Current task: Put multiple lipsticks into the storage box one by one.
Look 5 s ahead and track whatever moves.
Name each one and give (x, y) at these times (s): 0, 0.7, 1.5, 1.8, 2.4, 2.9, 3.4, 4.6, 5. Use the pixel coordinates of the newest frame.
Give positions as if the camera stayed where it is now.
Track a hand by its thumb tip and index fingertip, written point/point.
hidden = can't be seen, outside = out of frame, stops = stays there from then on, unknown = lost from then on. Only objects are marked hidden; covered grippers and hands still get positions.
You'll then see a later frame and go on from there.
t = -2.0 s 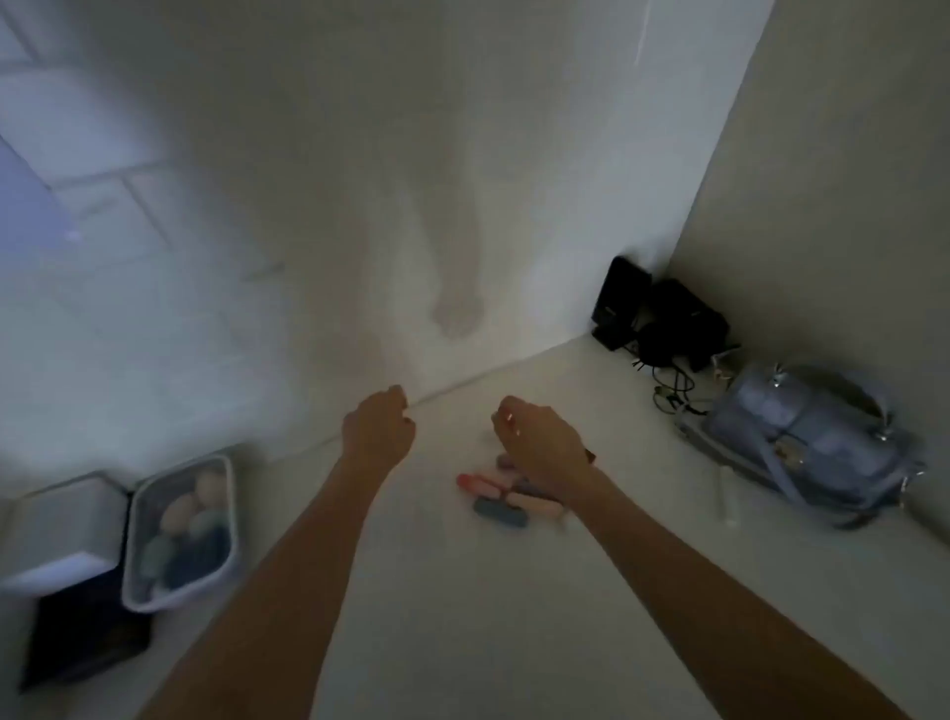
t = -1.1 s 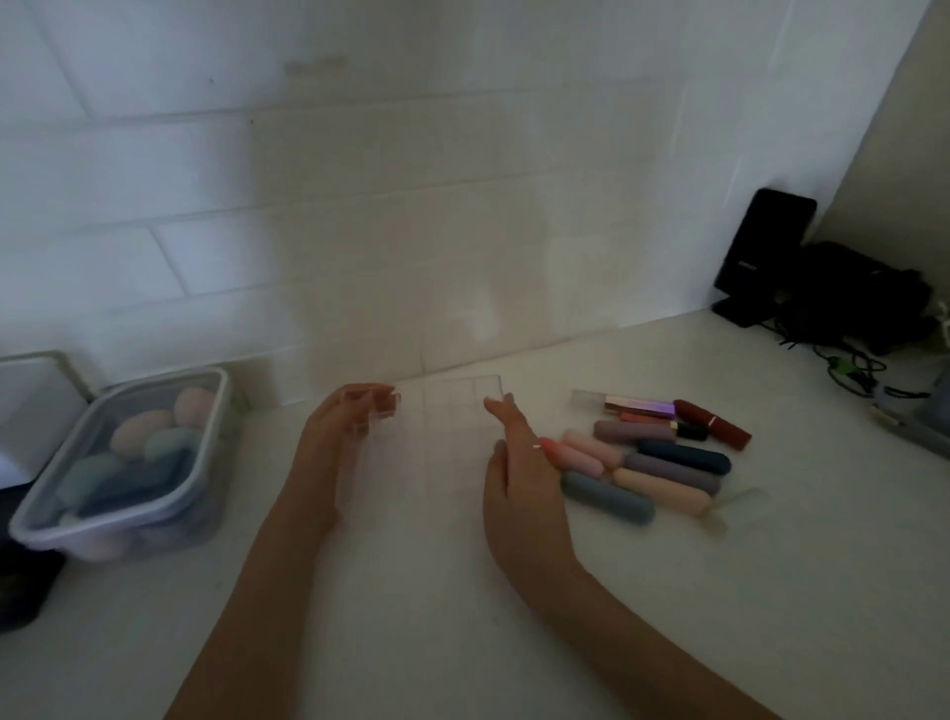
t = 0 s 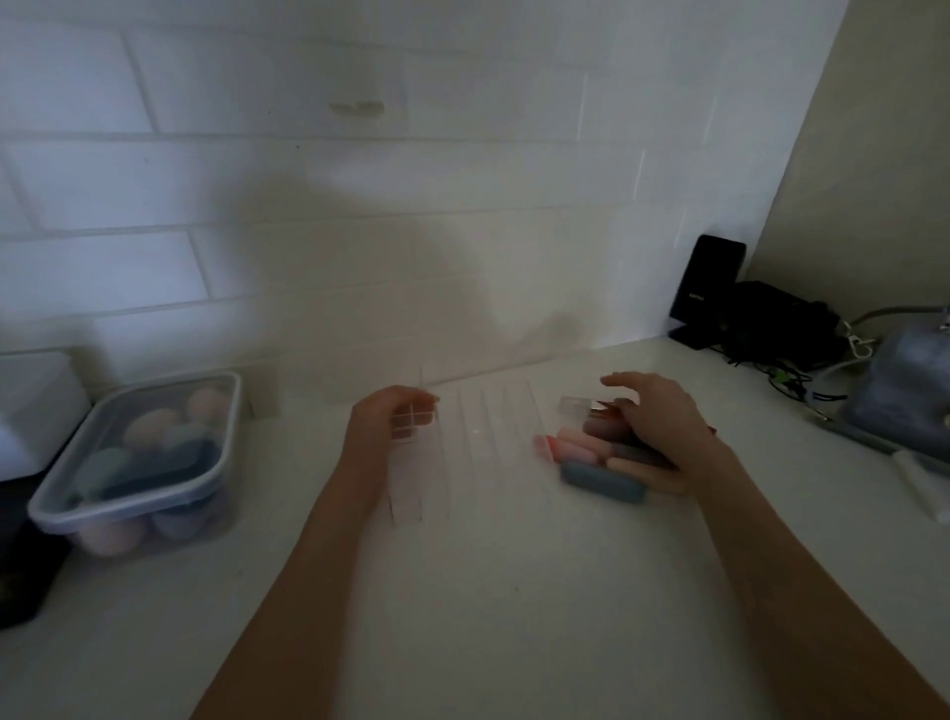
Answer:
clear acrylic storage box: (468, 448) (481, 447) (493, 457) (499, 460) (499, 458) (500, 463) (507, 466) (495, 476) (494, 480)
lip gloss with metallic purple cap: (600, 407) (544, 339) (442, 379) (439, 393) stops
peach lipstick tube: (647, 475) (647, 475) (647, 475) (647, 475) (637, 467) (627, 458) (513, 388) (475, 384) (463, 416)
left hand: (415, 396)/(433, 400) (414, 377)/(444, 400) (427, 372)/(463, 391) (425, 372)/(465, 383) (461, 408)/(467, 395) (465, 411)/(473, 397) (471, 414)/(482, 398) (457, 422)/(470, 407) (458, 423)/(469, 421)
right hand: (622, 396)/(605, 378) (544, 330)/(537, 314) (455, 368)/(432, 314) (447, 376)/(434, 348) (622, 495)/(623, 490) (599, 425)/(611, 430) (509, 355)/(524, 359) (461, 376)/(478, 345) (472, 377)/(467, 383)

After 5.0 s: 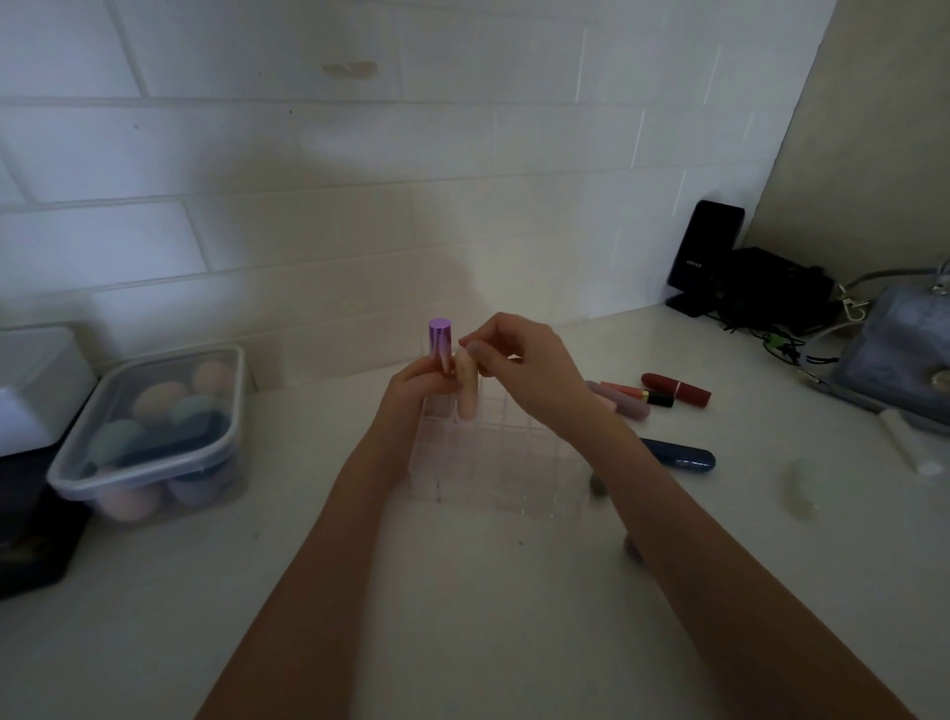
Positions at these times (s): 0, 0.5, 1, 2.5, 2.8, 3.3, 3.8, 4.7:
gray-purple lipstick tube: (637, 548) (637, 548) (637, 548) (519, 390) (516, 385) (502, 369) (495, 387) (497, 386)
left hand: (461, 390)/(471, 388) (476, 392)/(478, 375) stops
right hand: (474, 345)/(469, 351) (572, 334)/(558, 344) (578, 549)/(563, 502) (494, 381)/(496, 363) (501, 403)/(489, 376) (506, 367)/(508, 340) (495, 356)/(495, 350) (521, 349)/(507, 326)

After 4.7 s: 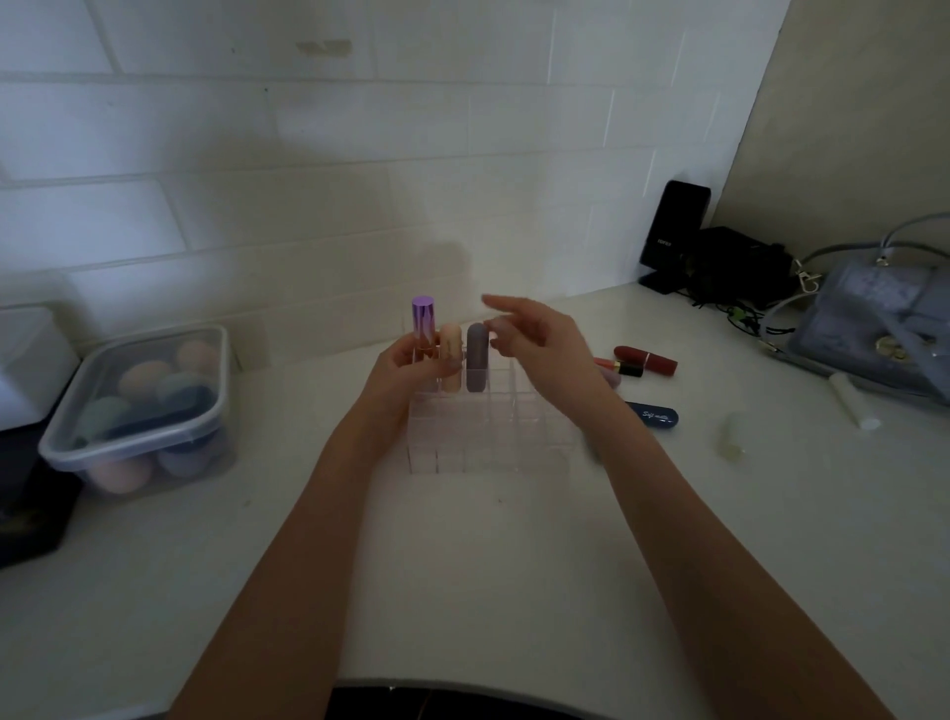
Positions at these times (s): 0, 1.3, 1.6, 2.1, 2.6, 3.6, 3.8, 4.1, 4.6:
navy lipstick tube: (649, 414) (610, 374) (547, 350) (519, 341) (502, 358) stops
gray-teal lipstick tube: (593, 436) (593, 436) (593, 436) (593, 436) (593, 436) (597, 408) (599, 388) (584, 350) (531, 322)
left hand: (460, 367)/(455, 352) (438, 376)/(448, 360) stops
right hand: (498, 321)/(485, 300) (589, 368)/(569, 339) (538, 351)/(548, 305) (520, 348)/(516, 282) (540, 335)/(520, 298) (576, 397)/(567, 362) (578, 377)/(576, 335) (577, 351)/(589, 291) (529, 327)/(530, 282)

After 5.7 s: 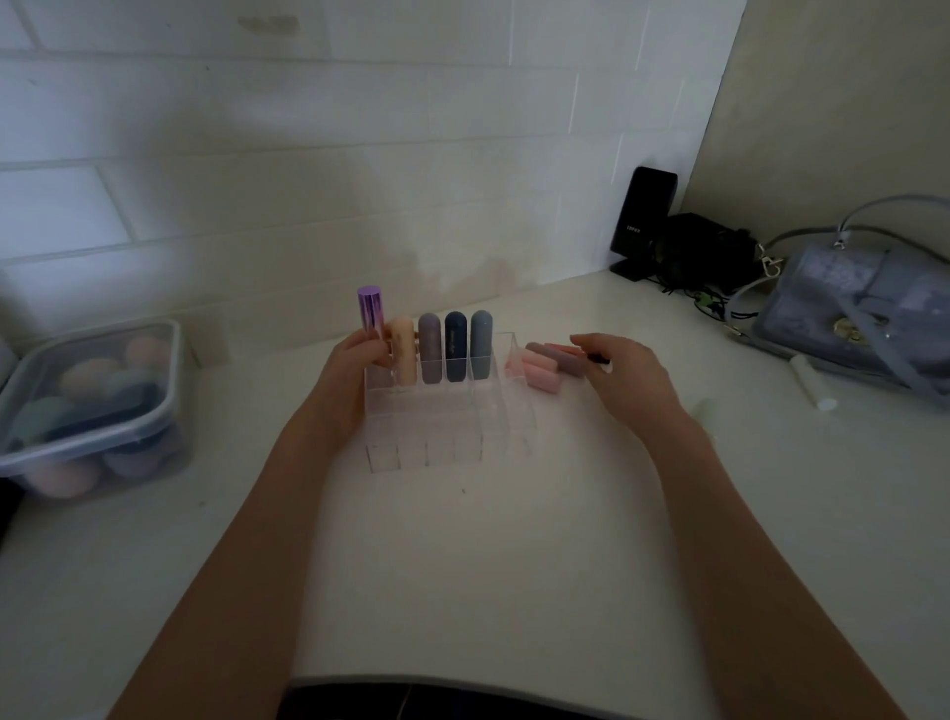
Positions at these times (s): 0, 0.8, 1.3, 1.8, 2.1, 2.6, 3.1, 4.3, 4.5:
clear acrylic storage box: (447, 402) (447, 402) (447, 403) (446, 402) (447, 403) (447, 404) (440, 404) (486, 399) (514, 399)
mauve lipstick tube: (558, 358) (550, 335) (551, 334) (549, 317) (537, 303) (504, 345) (607, 337) stops
left hand: (393, 363)/(407, 348) (395, 364)/(413, 349) (396, 363)/(406, 349) (397, 363)/(408, 349) (397, 362)/(412, 349) (398, 363)/(418, 350) (393, 360)/(399, 350) (427, 358)/(437, 347) (455, 357)/(466, 345)
right hand: (580, 357)/(569, 340) (577, 310)/(568, 299) (541, 331)/(562, 300) (543, 325)/(560, 278) (533, 313)/(550, 266) (504, 325)/(500, 310) (499, 336)/(502, 311) (654, 347)/(636, 329) (728, 363)/(719, 331)

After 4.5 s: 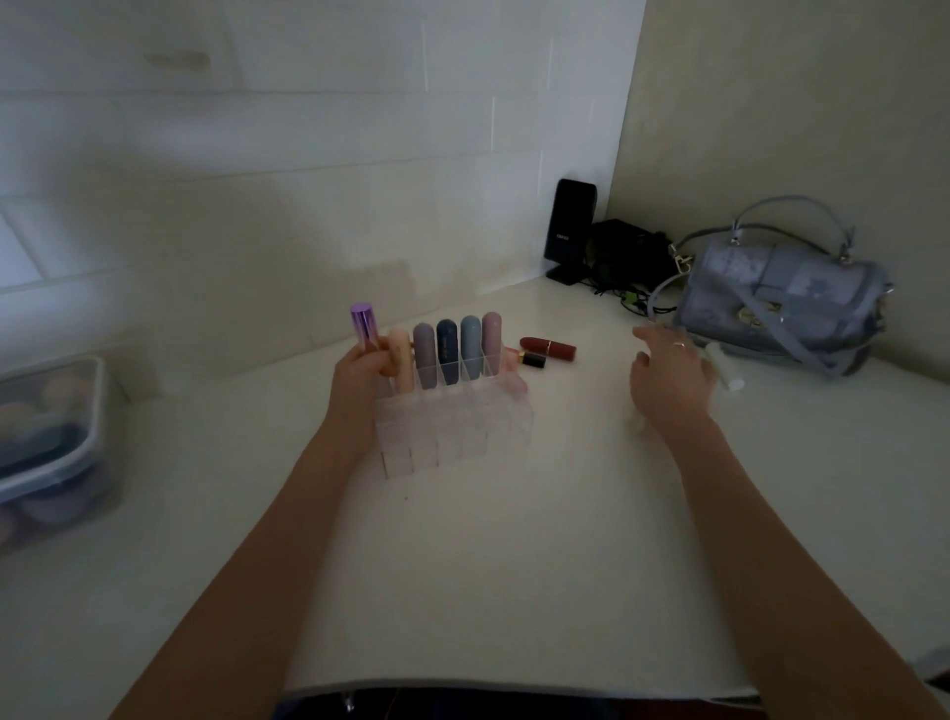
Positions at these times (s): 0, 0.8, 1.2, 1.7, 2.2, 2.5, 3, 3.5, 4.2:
clear acrylic storage box: (451, 405) (501, 398) (502, 401) (502, 401) (502, 401) (502, 401) (497, 401) (486, 407) (395, 416)
white lip balm tube: (724, 367) (631, 342) (570, 325) (531, 327) (528, 324) (524, 332) (434, 364) (351, 385) (351, 385)
left hand: (393, 370)/(402, 358) (444, 366)/(457, 351) (452, 319)/(424, 272) (515, 335)/(498, 286) (491, 330)/(480, 335) (491, 340)/(489, 312) (409, 351)/(428, 333) (406, 385)/(434, 358) (316, 351)/(326, 356)
right hand: (648, 355)/(639, 326) (676, 352)/(653, 319) (565, 336)/(570, 285) (528, 360)/(519, 311) (534, 339)/(534, 323) (526, 337)/(536, 316) (438, 358)/(431, 332) (528, 326)/(532, 303) (543, 342)/(529, 330)

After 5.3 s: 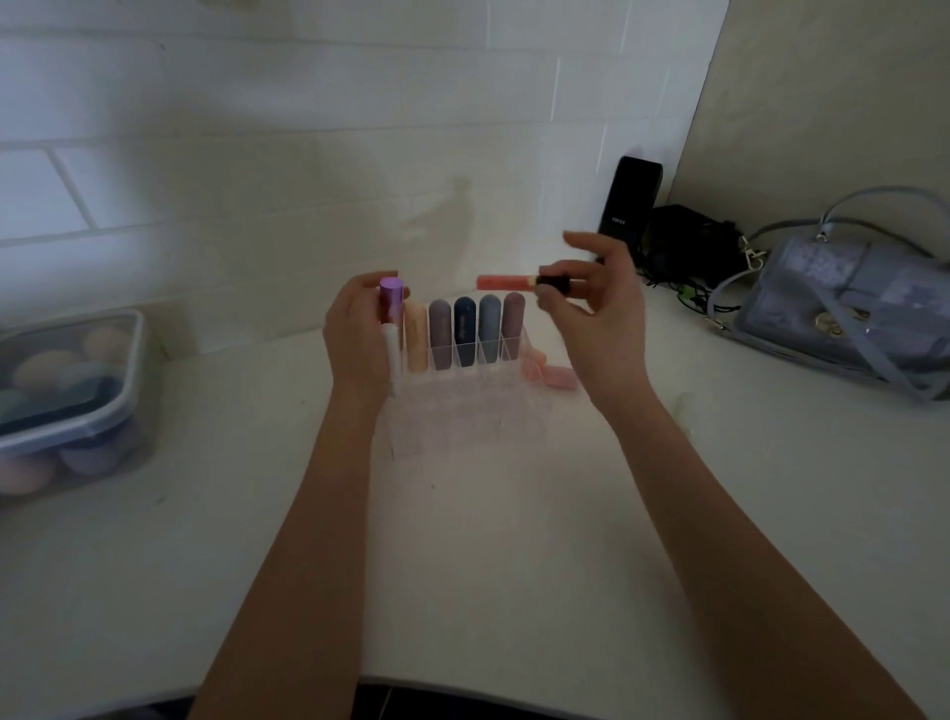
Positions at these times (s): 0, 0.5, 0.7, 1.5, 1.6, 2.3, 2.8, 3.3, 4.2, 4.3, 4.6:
coral lip gloss with black cap: (524, 282) (454, 334) (428, 344) hidden hidden (405, 353) stops
dark red lipstick with gold band: (591, 345) (591, 345) (591, 345) (591, 345) (591, 345) (588, 339) (587, 337) (550, 322) (435, 357) stops
pink lipstick with coral end: (551, 374) (551, 374) (551, 374) (551, 374) (551, 374) (543, 376) (504, 331) (466, 337) (311, 352) (311, 349) (321, 349)
left hand: (372, 293)/(402, 285) (366, 320)/(380, 276) (360, 329)/(369, 272) (431, 329)/(444, 336) (490, 343)/(496, 362) (551, 388)/(532, 322) (502, 328)/(495, 318) (468, 332)/(462, 316) (366, 340)/(351, 356) (367, 343)/(354, 354) (372, 360)/(359, 357)
right hand: (541, 292)/(567, 243) (475, 332)/(469, 298) (447, 336)/(423, 273) (565, 325)/(523, 297) (587, 335)/(559, 325) (524, 361)/(538, 347) (588, 353)/(589, 329) (552, 317)/(547, 274) (442, 328)/(430, 321) (487, 296)/(462, 291) (531, 342)/(517, 311)

